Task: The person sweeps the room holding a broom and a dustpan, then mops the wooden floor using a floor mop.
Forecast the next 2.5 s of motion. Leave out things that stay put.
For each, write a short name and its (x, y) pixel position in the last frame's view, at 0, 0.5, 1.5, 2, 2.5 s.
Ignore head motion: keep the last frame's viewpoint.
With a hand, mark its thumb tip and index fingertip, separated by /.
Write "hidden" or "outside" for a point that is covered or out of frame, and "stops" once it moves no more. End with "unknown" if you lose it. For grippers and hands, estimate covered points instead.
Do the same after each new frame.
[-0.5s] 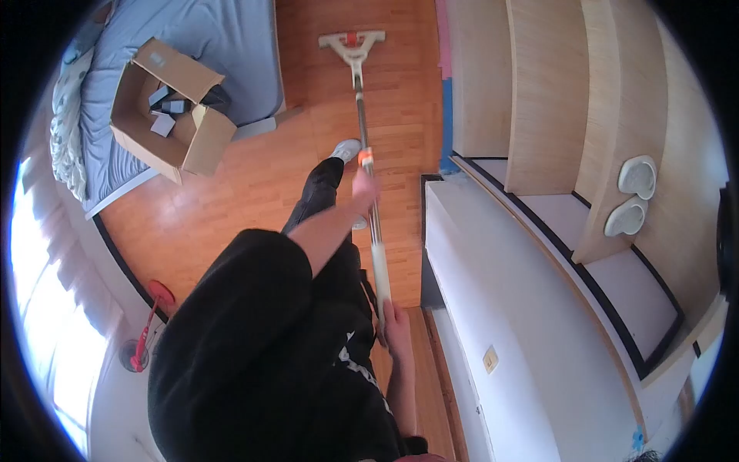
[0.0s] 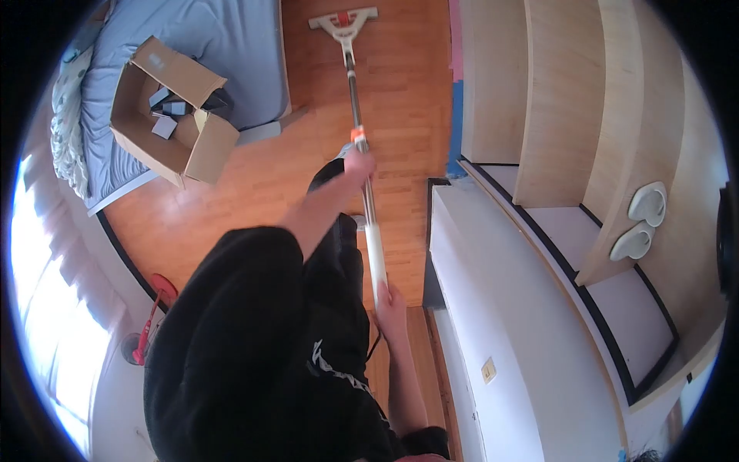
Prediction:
white floor mop with metal handle: (358, 135) (375, 228) (367, 146) (352, 37) (396, 68)
left hand: (372, 159)/(370, 162) (386, 250)/(378, 245) (384, 170)/(376, 166) (370, 67)/(367, 72) (412, 102)/(400, 95)
right hand: (387, 284)/(380, 293) (400, 366)/(394, 374) (399, 306)/(393, 314) (387, 173)/(386, 191) (465, 213)/(460, 233)

